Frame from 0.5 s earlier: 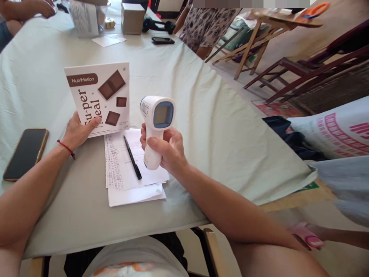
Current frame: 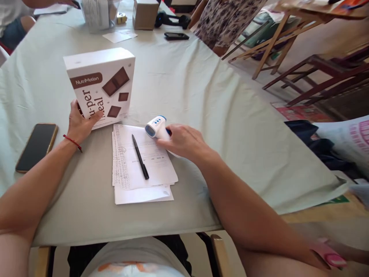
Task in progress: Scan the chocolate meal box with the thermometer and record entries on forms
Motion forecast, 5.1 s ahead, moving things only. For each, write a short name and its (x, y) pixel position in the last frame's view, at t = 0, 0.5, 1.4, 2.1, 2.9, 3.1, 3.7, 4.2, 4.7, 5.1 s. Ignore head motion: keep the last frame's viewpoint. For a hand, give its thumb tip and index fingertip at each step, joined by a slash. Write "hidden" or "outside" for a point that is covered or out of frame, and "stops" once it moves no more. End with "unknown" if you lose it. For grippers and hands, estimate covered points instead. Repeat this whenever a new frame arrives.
white and blue infrared thermometer: (161, 132) (167, 140) stops
black pen: (140, 157) (140, 157) (165, 122) (146, 125) (143, 126) (143, 125) (143, 125) (144, 125) stops
right hand: (161, 140)/(165, 141) (140, 144)/(145, 143) (139, 112)/(135, 117) (130, 127)/(130, 129) stops

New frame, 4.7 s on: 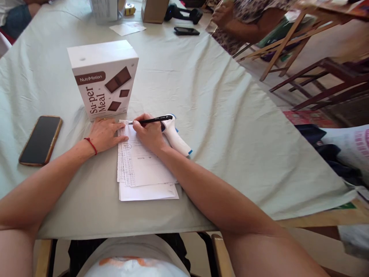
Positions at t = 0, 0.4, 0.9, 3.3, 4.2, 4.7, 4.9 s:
white chocolate meal box: (104, 81) (104, 81) (104, 81) (119, 87) stops
white and blue infrared thermometer: (175, 136) (175, 136) (175, 136) (169, 130) (143, 131) stops
black pen: (151, 120) (152, 120) (153, 121) (154, 165) stops
left hand: (126, 137)/(123, 128) (126, 137)/(123, 128) (127, 137)/(124, 128) (111, 109)/(103, 102) (114, 110)/(105, 102) stops
right hand: (134, 122)/(136, 124) (136, 122)/(137, 124) (137, 122)/(137, 125) (162, 137)/(173, 135) (134, 135)/(139, 140) (134, 136)/(136, 140) (135, 135)/(136, 140)

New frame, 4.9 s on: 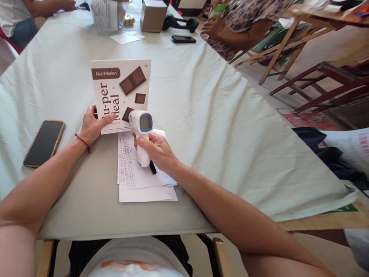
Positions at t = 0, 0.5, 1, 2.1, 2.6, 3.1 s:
white chocolate meal box: (121, 95) (120, 95) (120, 95) (105, 85) (104, 87) (106, 89)
white and blue infrared thermometer: (142, 135) (142, 136) (140, 140) (169, 139) (160, 128) (165, 130)
left hand: (115, 116)/(106, 107) (115, 116)/(106, 107) (117, 117)/(109, 109) (105, 110)/(91, 99) (104, 111)/(87, 97) (99, 107)/(76, 86)
right hand: (134, 138)/(136, 143) (134, 140)/(137, 144) (132, 144)/(134, 144) (151, 152)/(157, 148) (154, 140)/(163, 140) (156, 138)/(163, 133)

